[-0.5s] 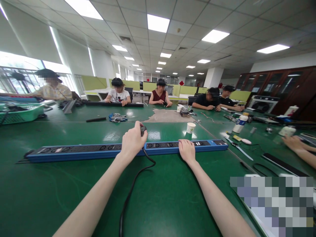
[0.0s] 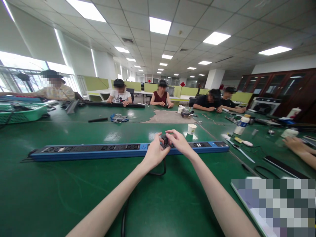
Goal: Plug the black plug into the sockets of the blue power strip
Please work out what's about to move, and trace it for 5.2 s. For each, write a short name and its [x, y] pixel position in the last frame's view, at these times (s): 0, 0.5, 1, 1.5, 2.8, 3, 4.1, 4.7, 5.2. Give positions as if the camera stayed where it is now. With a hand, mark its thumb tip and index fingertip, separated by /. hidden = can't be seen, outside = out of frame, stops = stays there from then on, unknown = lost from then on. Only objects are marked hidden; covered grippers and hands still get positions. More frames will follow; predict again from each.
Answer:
black plug with power cord: [165, 140] [169, 141] [166, 144] [165, 144] [180, 140] [180, 139] [182, 140] [179, 140] [176, 140]
left hand: [169, 147]/[163, 134] [159, 144]/[160, 137] [153, 149]/[156, 142] [153, 149]/[155, 143] [153, 148]/[155, 143] [153, 149]/[155, 143] [153, 149]/[155, 143] [160, 146]/[156, 155] [161, 170]/[160, 173]
right hand: [168, 135]/[166, 133] [169, 140]/[169, 138] [167, 143]/[166, 142] [164, 143]/[163, 144] [180, 140]/[180, 138] [179, 141]/[178, 139] [179, 136]/[182, 138] [178, 137]/[181, 139] [176, 137]/[178, 138]

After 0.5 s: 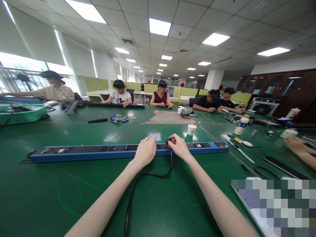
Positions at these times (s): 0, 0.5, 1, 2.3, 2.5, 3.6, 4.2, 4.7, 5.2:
black plug with power cord: [169, 142] [167, 145] [165, 145] [180, 141] [180, 140] [183, 140] [180, 141] [177, 141] [176, 140]
left hand: [160, 145]/[160, 138] [154, 150]/[156, 143] [153, 150]/[155, 143] [153, 149]/[155, 144] [153, 149]/[155, 143] [154, 149]/[156, 144] [160, 146]/[156, 155] [162, 171]/[160, 174] [151, 145]/[151, 143]
right hand: [170, 141]/[170, 139] [167, 144]/[166, 143] [164, 144]/[164, 145] [180, 141]/[180, 139] [180, 142]/[179, 140] [180, 137]/[182, 139] [178, 138]/[182, 140] [176, 138]/[179, 139] [175, 139]/[177, 138]

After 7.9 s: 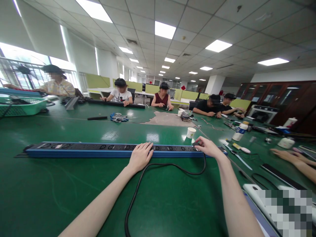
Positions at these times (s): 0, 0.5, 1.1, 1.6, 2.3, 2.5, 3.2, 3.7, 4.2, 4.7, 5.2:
black plug with power cord: [197, 145] [191, 146] [190, 146] [190, 146] [191, 146] [195, 136] [209, 147] [208, 147] [211, 141] [216, 147] [215, 147]
right hand: [197, 146]/[197, 143] [192, 148]/[191, 144] [190, 148]/[191, 146] [191, 148]/[190, 145] [192, 147]/[191, 144] [195, 138]/[195, 135] [210, 147]/[208, 144] [209, 148]/[208, 146] [213, 143]/[213, 139] [218, 149]/[216, 145] [216, 148]/[215, 145]

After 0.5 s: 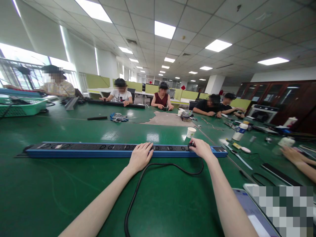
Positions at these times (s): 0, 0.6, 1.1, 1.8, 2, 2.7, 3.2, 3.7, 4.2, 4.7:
black plug with power cord: [191, 145] [190, 146] [190, 146] [191, 146] [194, 136] [209, 146] [208, 147] [211, 141] [215, 147] [215, 146]
right hand: [191, 147]/[191, 144] [190, 148]/[190, 145] [191, 147]/[190, 145] [191, 147]/[191, 144] [195, 138]/[195, 135] [210, 147]/[208, 144] [209, 148]/[208, 145] [213, 142]/[213, 139] [218, 148]/[216, 145] [216, 148]/[215, 145]

